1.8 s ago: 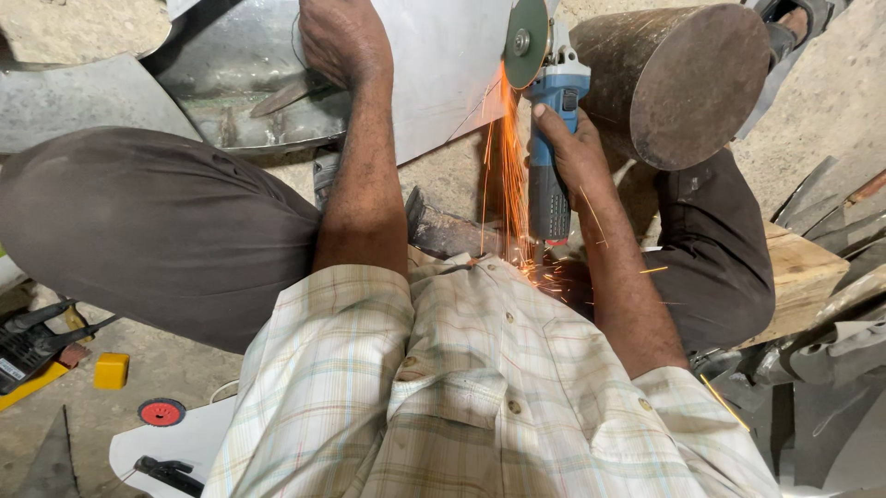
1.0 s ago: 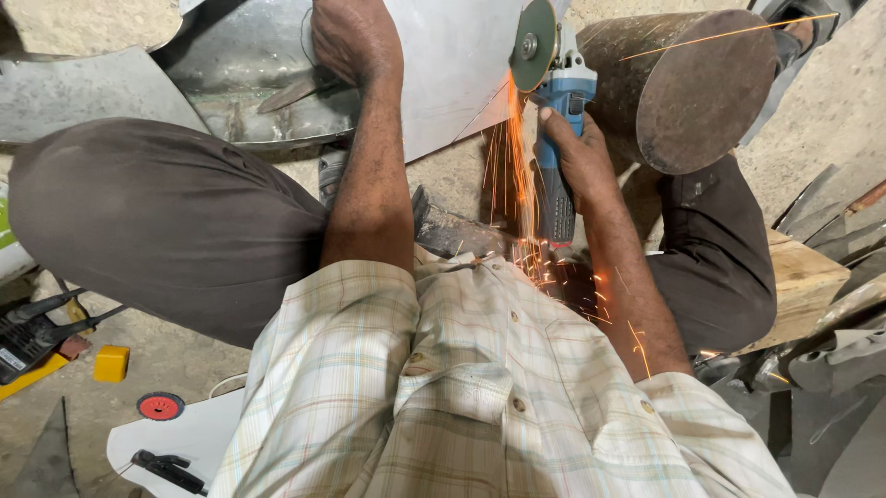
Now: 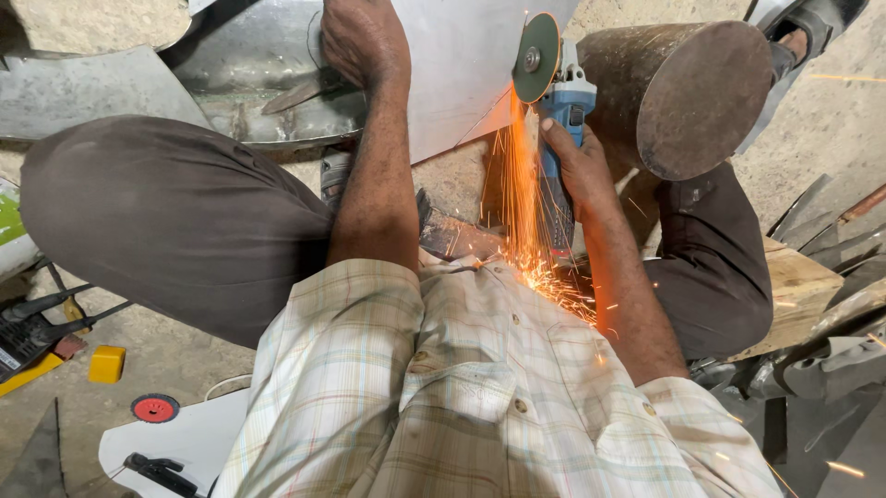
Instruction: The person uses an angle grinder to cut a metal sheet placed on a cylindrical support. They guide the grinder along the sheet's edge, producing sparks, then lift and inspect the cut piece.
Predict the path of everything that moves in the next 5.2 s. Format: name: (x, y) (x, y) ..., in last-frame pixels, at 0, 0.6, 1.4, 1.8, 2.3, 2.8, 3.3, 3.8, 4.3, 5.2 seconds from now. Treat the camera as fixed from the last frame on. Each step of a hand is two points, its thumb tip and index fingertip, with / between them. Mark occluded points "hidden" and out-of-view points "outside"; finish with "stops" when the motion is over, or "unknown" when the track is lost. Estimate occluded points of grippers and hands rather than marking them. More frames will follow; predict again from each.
blue angle grinder with green disc: (559, 133) (560, 136) (559, 141) (560, 138) (564, 150) (557, 148) (531, 129) (530, 135) (530, 128) (530, 137)
flat silver metal sheet with marked lines: (450, 54) (451, 55) (454, 47) (456, 43) (452, 37) (410, 8) outside (419, 4) (420, 20) (422, 34)
left hand: outside outside/(366, 0) outside outside outside outside outside outside outside outside
right hand: (549, 121)/(549, 124) (551, 127)/(548, 125) (550, 132)/(549, 131) (551, 130)/(552, 129) (558, 142)/(554, 146) (545, 143)/(544, 133) (519, 125)/(519, 120) (521, 128)/(516, 127) (520, 121)/(519, 117) (520, 129)/(519, 128)

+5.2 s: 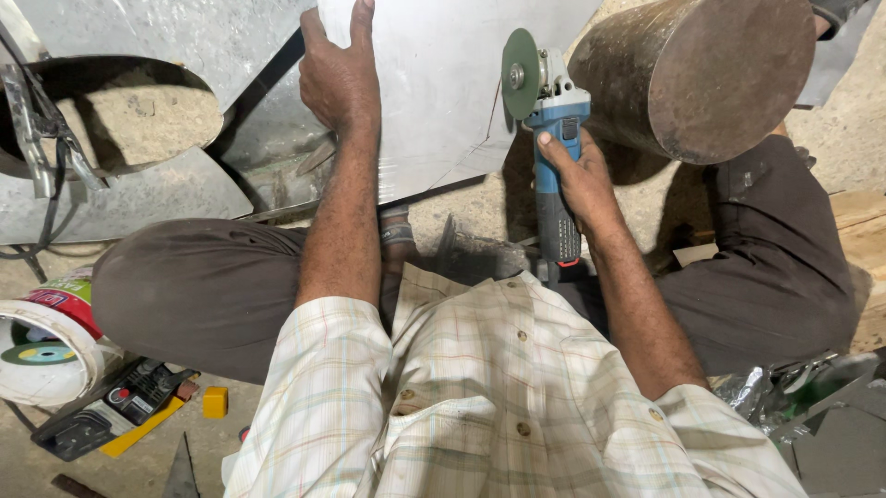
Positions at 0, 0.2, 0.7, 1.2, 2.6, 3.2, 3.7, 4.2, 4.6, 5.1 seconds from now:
blue angle grinder with green disc: (556, 141) (556, 142) (558, 135) (560, 132) (571, 113) (572, 98) (577, 82) (577, 100) (583, 89) (586, 97)
left hand: (367, 10)/(319, 16) (367, 9)/(317, 15) (368, 9)/(319, 15) (367, 3)/(341, 30) (371, 3)/(342, 30) (371, 10)/(346, 37) (373, 12)/(340, 32) (375, 5)/(346, 29) outside/(349, 16) outside/(356, 22)
right hand: (543, 137)/(546, 134) (543, 136)/(546, 133) (544, 133)/(548, 126) (543, 131)/(547, 125) (550, 112)/(560, 107) (552, 97)/(561, 90) (557, 83)/(569, 73) (557, 102)/(568, 94) (562, 84)/(568, 80) (566, 93)/(574, 91)

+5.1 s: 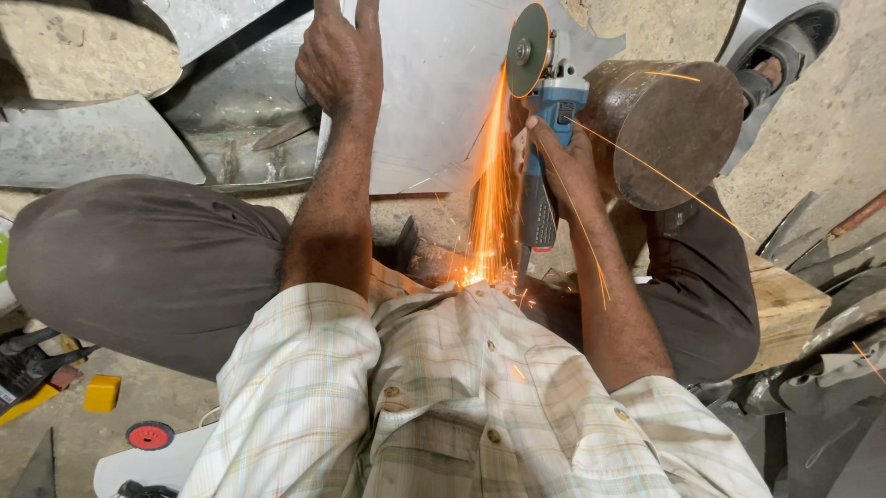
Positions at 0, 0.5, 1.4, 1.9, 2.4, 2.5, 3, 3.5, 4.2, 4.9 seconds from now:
blue angle grinder with green disc: (550, 127) (553, 120) (541, 136) (534, 134) (539, 126) (539, 125) (539, 122) (542, 118) (541, 113) (545, 106)
flat silver metal sheet with marked lines: (429, 64) (429, 63) (408, 66) (410, 74) stops
left hand: outside/(337, 1) outside/(340, 1) (358, 3)/(308, 12) (383, 16)/(322, 23) (385, 15)/(329, 29) (385, 15)/(330, 28) (383, 14)/(325, 20) (382, 13)/(319, 5) (380, 11)/(325, 19) (384, 7)/(334, 29)
right hand: (533, 121)/(539, 120) (536, 112)/(540, 112) (533, 127)/(527, 125) (527, 122)/(523, 125) (524, 114)/(523, 111) (525, 116)/(525, 115) (525, 115)/(526, 114) (528, 109)/(531, 110) (526, 104)/(527, 100) (532, 97)/(536, 96)

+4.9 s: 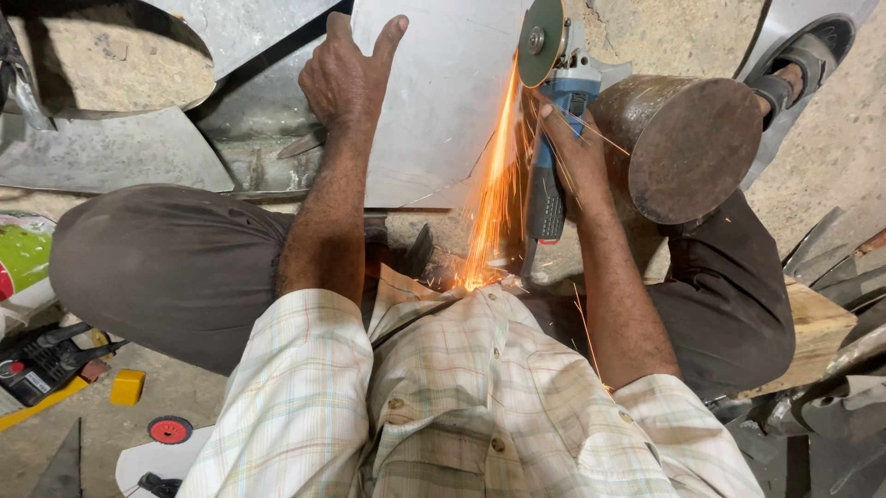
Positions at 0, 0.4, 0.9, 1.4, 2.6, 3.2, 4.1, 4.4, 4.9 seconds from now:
blue angle grinder with green disc: (562, 118) (563, 114) (562, 109) (563, 102) (565, 100) (567, 98) (571, 88) (571, 83) (571, 79)
right hand: (549, 109)/(553, 107) (547, 106)/(551, 107) (548, 100)/(552, 101) (549, 93)/(553, 96) (550, 84)/(554, 84) (554, 89)/(560, 87) (555, 68)/(560, 67) (556, 73)/(562, 72) (555, 60)/(571, 60)

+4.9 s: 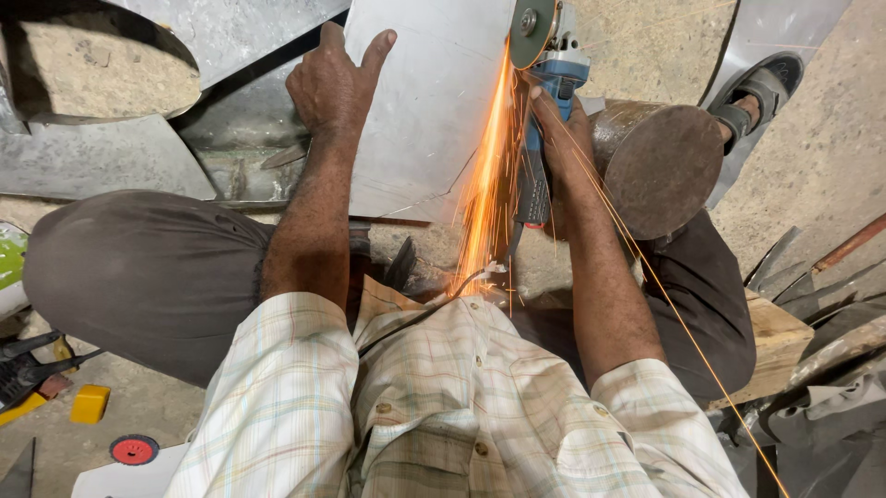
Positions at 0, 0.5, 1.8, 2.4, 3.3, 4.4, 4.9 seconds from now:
blue angle grinder with green disc: (550, 101) (551, 98) (532, 166) (536, 153) (538, 144) (546, 111) (549, 103)
left hand: (395, 33)/(346, 48) (396, 34)/(347, 44) (397, 28)/(352, 41) (397, 24)/(351, 46) (400, 23)/(350, 29) (402, 27)/(354, 42) (402, 27)/(354, 42)
right hand: (534, 82)/(549, 84) (536, 81)/(539, 83) (524, 156)/(525, 159) (523, 140)/(524, 142) (525, 129)/(530, 131) (535, 98)/(540, 98) (535, 78)/(541, 82)

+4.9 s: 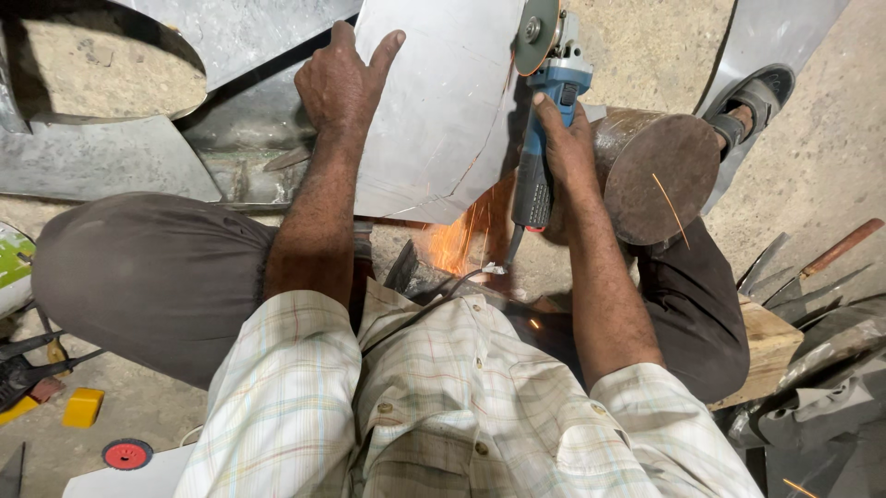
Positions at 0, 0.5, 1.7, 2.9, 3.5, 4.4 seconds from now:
blue angle grinder with green disc: (550, 109) (549, 107) (553, 100) (554, 96) (556, 92) (558, 84)
flat silver metal sheet with marked lines: (432, 97) (434, 97) (440, 93) (444, 90) stops
right hand: (536, 85)/(541, 88) (537, 80)/(539, 88) (541, 77)/(546, 81) (543, 76)/(549, 87) (545, 68)/(548, 80) (551, 61)/(552, 72)

